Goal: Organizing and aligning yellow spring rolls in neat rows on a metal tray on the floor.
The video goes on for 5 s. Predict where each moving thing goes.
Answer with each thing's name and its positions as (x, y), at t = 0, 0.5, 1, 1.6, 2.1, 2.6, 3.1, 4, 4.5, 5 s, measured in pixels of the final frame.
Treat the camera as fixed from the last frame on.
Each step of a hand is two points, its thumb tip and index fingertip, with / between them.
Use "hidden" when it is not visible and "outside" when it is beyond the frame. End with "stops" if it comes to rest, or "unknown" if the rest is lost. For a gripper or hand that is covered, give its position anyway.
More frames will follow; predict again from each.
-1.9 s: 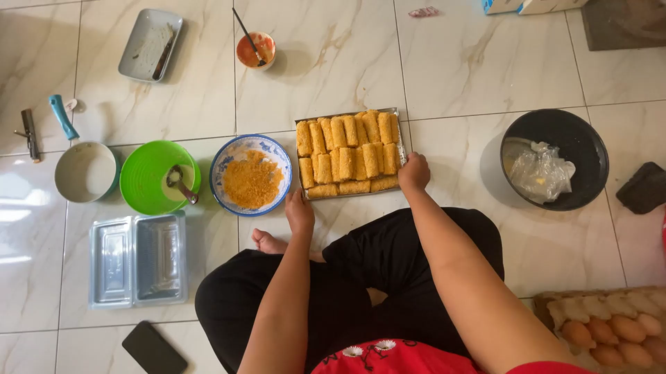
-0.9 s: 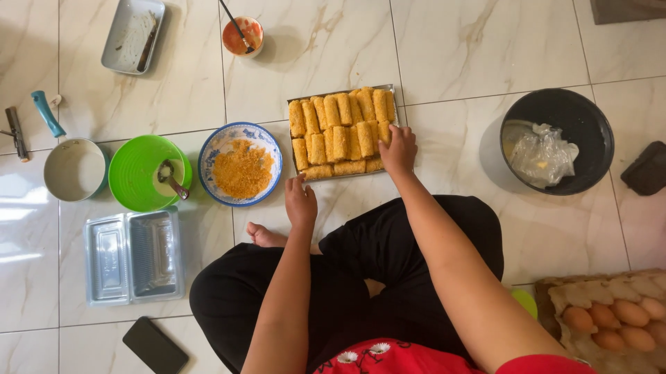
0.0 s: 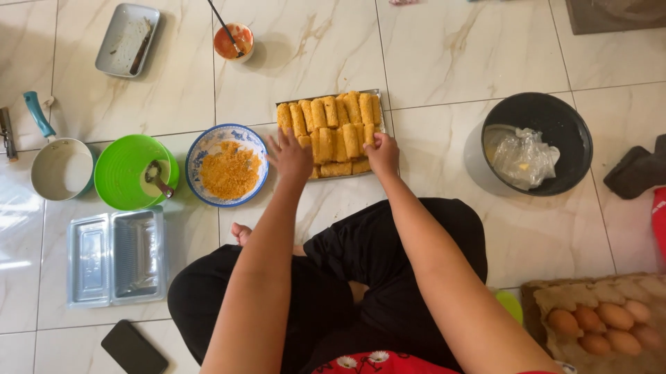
breaded yellow spring roll: (352, 140) (352, 140) (349, 129) (344, 106) stops
breaded yellow spring roll: (327, 143) (327, 143) (327, 143) (327, 143) (334, 126) (335, 108) stops
breaded yellow spring roll: (307, 151) (307, 151) (307, 151) (307, 151) (307, 151) (307, 151) (307, 151) (313, 136) (313, 105) (317, 110)
left hand: (308, 147)/(290, 131) (325, 122)/(317, 108) (334, 150)/(314, 128) (325, 161)/(312, 146) (310, 159)/(306, 143) (308, 160)/(303, 141) (303, 159)/(300, 144) (314, 160)/(301, 148) (316, 162)/(303, 143) (320, 161)/(305, 141)
right hand: (362, 146)/(373, 137) (356, 133)/(364, 122) (349, 139)/(357, 126) (349, 119)/(354, 107) (331, 140)/(342, 121) (335, 118)/(338, 104) (322, 165)/(312, 142) (314, 154)/(312, 146) (333, 107)/(321, 104) (331, 139)/(323, 126)

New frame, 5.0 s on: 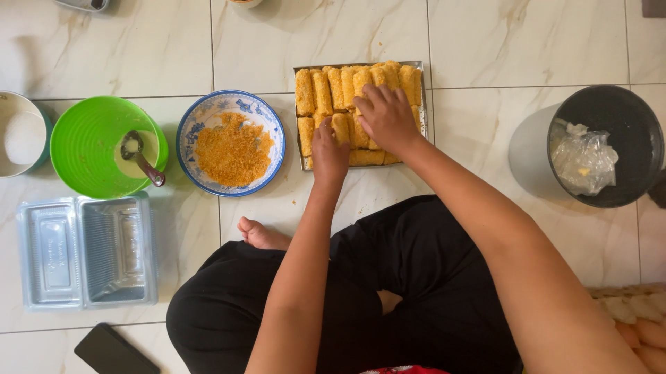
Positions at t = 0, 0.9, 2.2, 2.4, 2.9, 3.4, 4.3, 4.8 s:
breaded yellow spring roll: (412, 123) (412, 123) (412, 123) (412, 123) (414, 117) (328, 116) (334, 125) (334, 125)
left hand: (344, 144)/(328, 118) (351, 139)/(339, 118) (315, 135)/(306, 114) (313, 136)/(305, 113) (317, 131)/(308, 111) (317, 130)/(318, 124) (341, 145)/(320, 117) (340, 140)/(325, 120)
right hand: (363, 119)/(358, 103) (375, 120)/(380, 73) (393, 105)/(391, 95) (423, 114)/(427, 104) (407, 117)/(419, 109) (325, 125)/(332, 109) (410, 143)/(409, 139) (405, 161)/(404, 149)

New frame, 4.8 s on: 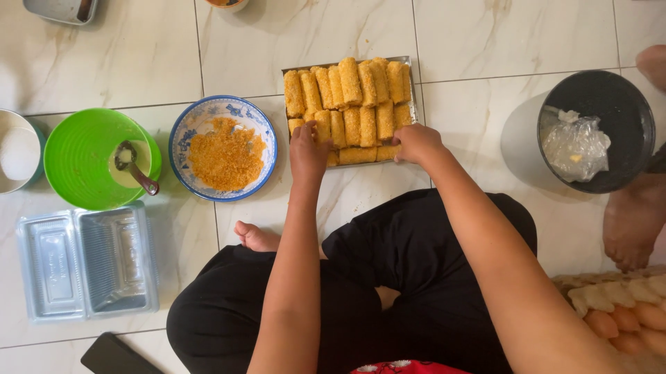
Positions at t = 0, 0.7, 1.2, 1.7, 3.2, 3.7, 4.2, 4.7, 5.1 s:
breaded yellow spring roll: (388, 153) (406, 140) (400, 119) (385, 119) (384, 123) (384, 123) (384, 123) hidden hidden
left hand: (331, 142)/(314, 123) (319, 135)/(310, 122) (317, 132)/(309, 120) (306, 130)/(305, 127) (295, 129)/(295, 121) (295, 126)/(295, 119) (311, 133)/(311, 125) (344, 146)/(315, 114) (341, 144)/(315, 113)
right hand: (396, 159)/(395, 147) (414, 151)/(413, 136) (402, 118)/(409, 113) (386, 119)/(387, 118) (313, 163)/(314, 166) (332, 161)/(335, 167) (384, 104)/(382, 100) (357, 151)/(367, 111) (376, 134)/(384, 112)

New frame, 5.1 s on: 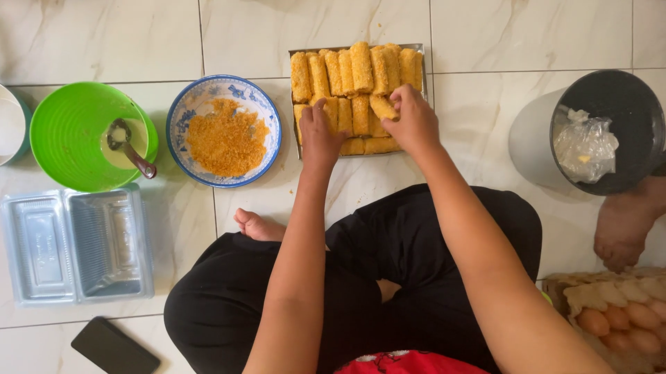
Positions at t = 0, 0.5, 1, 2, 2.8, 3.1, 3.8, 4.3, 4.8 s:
metal tray of spring rolls: (358, 101) (358, 101) (358, 101) (358, 101) (357, 98) (339, 99) (323, 110) (316, 109) (316, 109)
breaded yellow spring roll: (383, 107) (376, 113) (348, 120) (348, 120) (348, 120) (348, 120) (348, 120) hidden hidden
breaded yellow spring roll: hidden hidden hidden hidden (212, 111) (212, 111) (212, 111) (212, 111) (202, 94)
left hand: (347, 133)/(322, 99) (343, 130)/(322, 105) (337, 122)/(323, 106) (325, 120)/(318, 108) (324, 128)/(293, 114) (317, 133)/(280, 125) (293, 160)/(284, 163) (294, 130)/(279, 108) (298, 132)/(280, 114)
right hand: (385, 125)/(395, 102) (366, 138)/(375, 122) (367, 64)/(369, 46) (284, 73)/(276, 59) (426, 89)/(423, 83) (408, 79)/(404, 71) (383, 82)/(384, 65) (291, 89)/(282, 72) (271, 100)/(269, 84)

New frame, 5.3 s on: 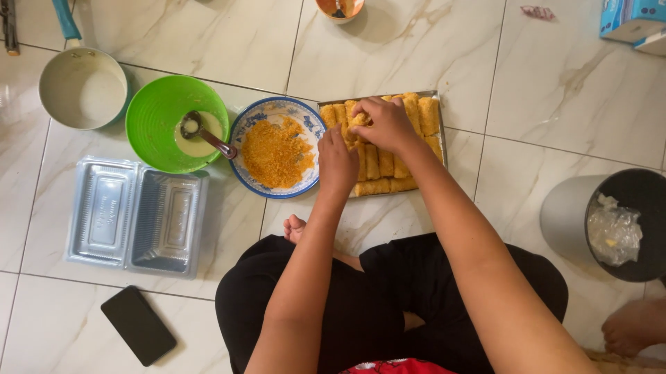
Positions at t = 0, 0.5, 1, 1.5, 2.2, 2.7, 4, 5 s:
breaded yellow spring roll: (357, 124) (348, 127) (342, 121) stops
left hand: (354, 149)/(337, 126) (343, 136)/(336, 128) (348, 135)/(336, 125) (351, 141)/(336, 129) (326, 136)/(313, 124) (331, 137)/(325, 126) (338, 135)/(338, 125) (345, 135)/(340, 125)
right hand: (353, 133)/(356, 117) (345, 136)/(353, 130) (347, 152)/(346, 142) (406, 136)/(407, 124) (332, 121)/(337, 107) (376, 111)/(374, 98) (410, 164)/(418, 138) (396, 178)/(411, 139)

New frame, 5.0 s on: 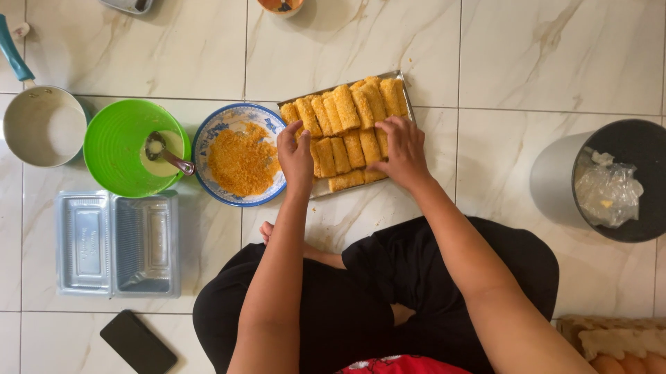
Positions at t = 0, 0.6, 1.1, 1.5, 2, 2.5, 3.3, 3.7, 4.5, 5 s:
left hand: (304, 131)/(300, 122) (305, 133)/(302, 123) (305, 133)/(301, 123) (306, 132)/(302, 122) (315, 136)/(306, 125) (315, 136)/(318, 140) (328, 159)/(315, 149) (333, 159)/(315, 145) (325, 155)/(313, 147) (318, 148)/(309, 144)
right hand: (370, 166)/(376, 125) (352, 176)/(365, 126) (345, 172)/(343, 135) (335, 175)/(326, 140) (390, 112)/(394, 98) (393, 103)/(392, 106) (411, 104)/(412, 104) (389, 118)/(398, 103) (393, 110)/(399, 97) (383, 114)/(382, 110)

